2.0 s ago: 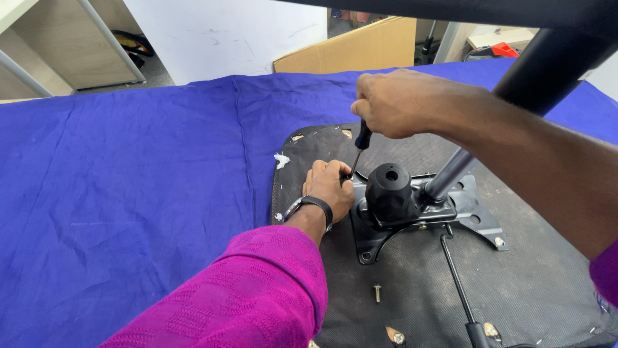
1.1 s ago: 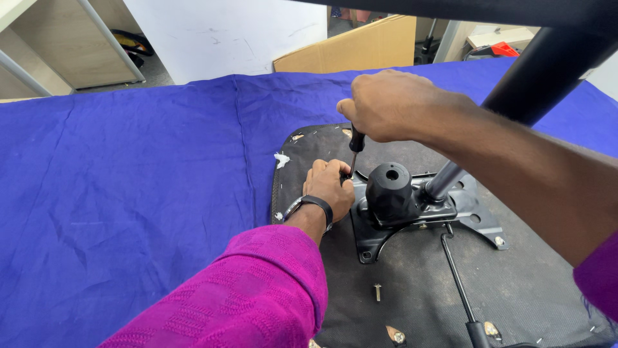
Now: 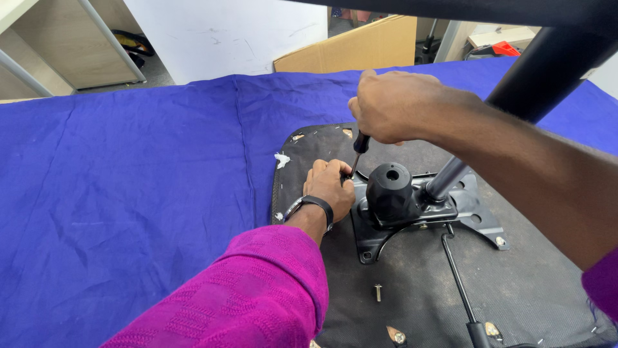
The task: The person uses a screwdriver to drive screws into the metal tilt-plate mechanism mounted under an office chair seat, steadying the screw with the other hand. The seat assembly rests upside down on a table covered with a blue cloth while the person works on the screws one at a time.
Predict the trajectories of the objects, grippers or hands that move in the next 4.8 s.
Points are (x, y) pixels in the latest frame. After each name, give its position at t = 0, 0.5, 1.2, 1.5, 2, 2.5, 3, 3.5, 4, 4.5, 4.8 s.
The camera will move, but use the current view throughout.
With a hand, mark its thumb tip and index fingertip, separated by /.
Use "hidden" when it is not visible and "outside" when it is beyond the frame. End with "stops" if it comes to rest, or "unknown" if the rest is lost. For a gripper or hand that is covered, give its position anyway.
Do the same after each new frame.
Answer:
right hand: (359, 109)/(383, 112) (346, 102)/(379, 118) (354, 140)/(356, 121) (339, 125)/(374, 103) (353, 129)/(376, 98) (342, 126)/(361, 102) (350, 115)/(362, 92) (340, 103)/(387, 139) (350, 117)/(370, 87) (343, 101)/(372, 111) (350, 123)/(353, 101)

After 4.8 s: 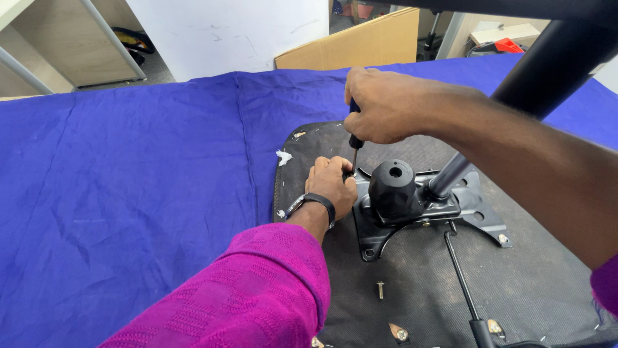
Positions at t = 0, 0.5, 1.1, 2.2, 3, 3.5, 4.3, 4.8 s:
black-handled screwdriver: (356, 140) (360, 136) (353, 132) (351, 132) (349, 129) (351, 132) (353, 134) (348, 130)
right hand: (351, 120)/(355, 98) (360, 99)/(377, 91) (350, 93)/(353, 77) (331, 103)/(338, 96) (336, 99)/(328, 83) (331, 105)/(340, 87) (341, 102)/(345, 93) (360, 119)/(365, 120)

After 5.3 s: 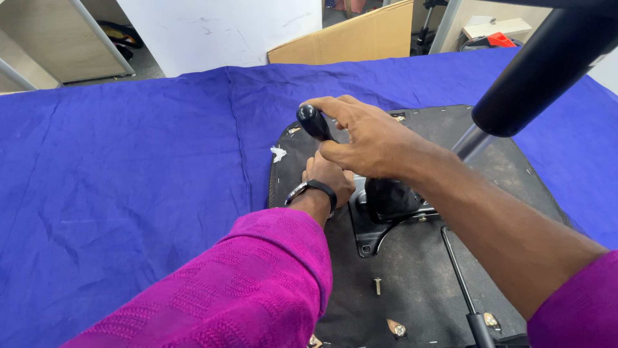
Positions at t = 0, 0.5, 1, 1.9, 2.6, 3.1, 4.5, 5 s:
black-handled screwdriver: (320, 130) (329, 109) (348, 126) (348, 117) stops
left hand: (349, 172)/(336, 154) (352, 173)/(347, 165) (353, 171)/(346, 168) (350, 172)/(350, 165) (348, 173)/(349, 164) (351, 172)/(345, 165) (347, 169)/(344, 159) (348, 167)/(344, 158)
right hand: (325, 150)/(306, 105) (321, 116)/(320, 81) (325, 86)/(339, 72) (344, 73)/(338, 58) (347, 77)/(341, 49) (331, 80)/(334, 73) (341, 77)/(346, 86) (340, 81)/(351, 102)

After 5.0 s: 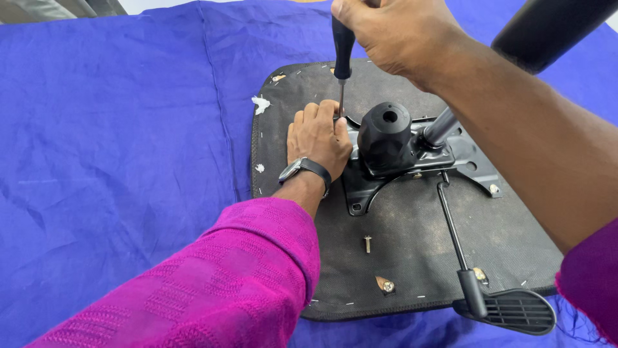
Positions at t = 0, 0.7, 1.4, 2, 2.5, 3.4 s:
right hand: (337, 9)/(350, 39) (348, 19)/(359, 37) (353, 7)/(359, 34) (355, 14)/(361, 25) (342, 7)/(348, 32) (339, 2)/(353, 40)

